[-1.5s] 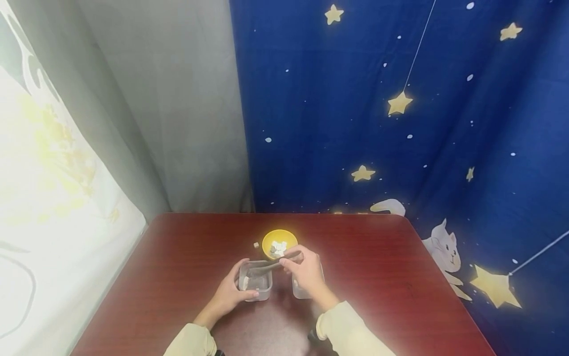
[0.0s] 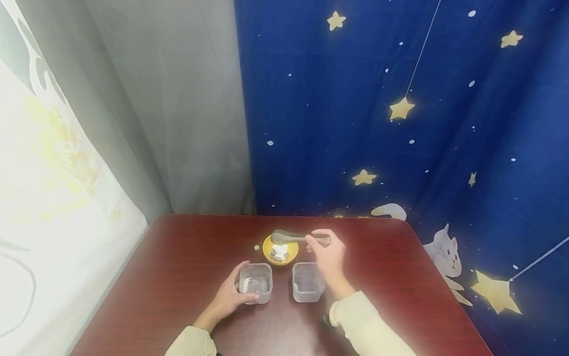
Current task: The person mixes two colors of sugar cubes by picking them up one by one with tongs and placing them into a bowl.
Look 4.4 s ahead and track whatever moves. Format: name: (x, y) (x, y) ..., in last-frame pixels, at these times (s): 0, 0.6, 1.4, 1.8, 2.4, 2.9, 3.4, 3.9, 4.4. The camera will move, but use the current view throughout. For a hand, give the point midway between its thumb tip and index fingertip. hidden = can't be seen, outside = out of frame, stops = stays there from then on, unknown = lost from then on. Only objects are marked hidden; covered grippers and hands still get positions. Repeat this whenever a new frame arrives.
metal tongs: (299, 237) (301, 237) (286, 254) (277, 268) (272, 274) (271, 275) (274, 268) (274, 268) (271, 272)
right hand: (304, 236) (306, 235) (292, 250) (282, 263) (272, 269) (270, 272) (276, 263) stops

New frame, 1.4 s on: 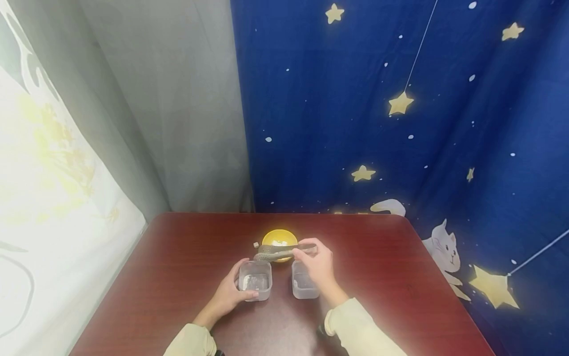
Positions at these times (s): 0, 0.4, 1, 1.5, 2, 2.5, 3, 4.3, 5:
metal tongs: (284, 251) (276, 266) (271, 271) (271, 273) (273, 265) (273, 266) (270, 270) (273, 262) (287, 247)
brown sugar cube: hidden hidden hidden hidden hidden hidden hidden (249, 273) (263, 250)
right hand: (291, 248) (281, 260) (271, 266) (269, 269) (275, 261) (275, 260) (271, 262) (276, 259) (294, 244)

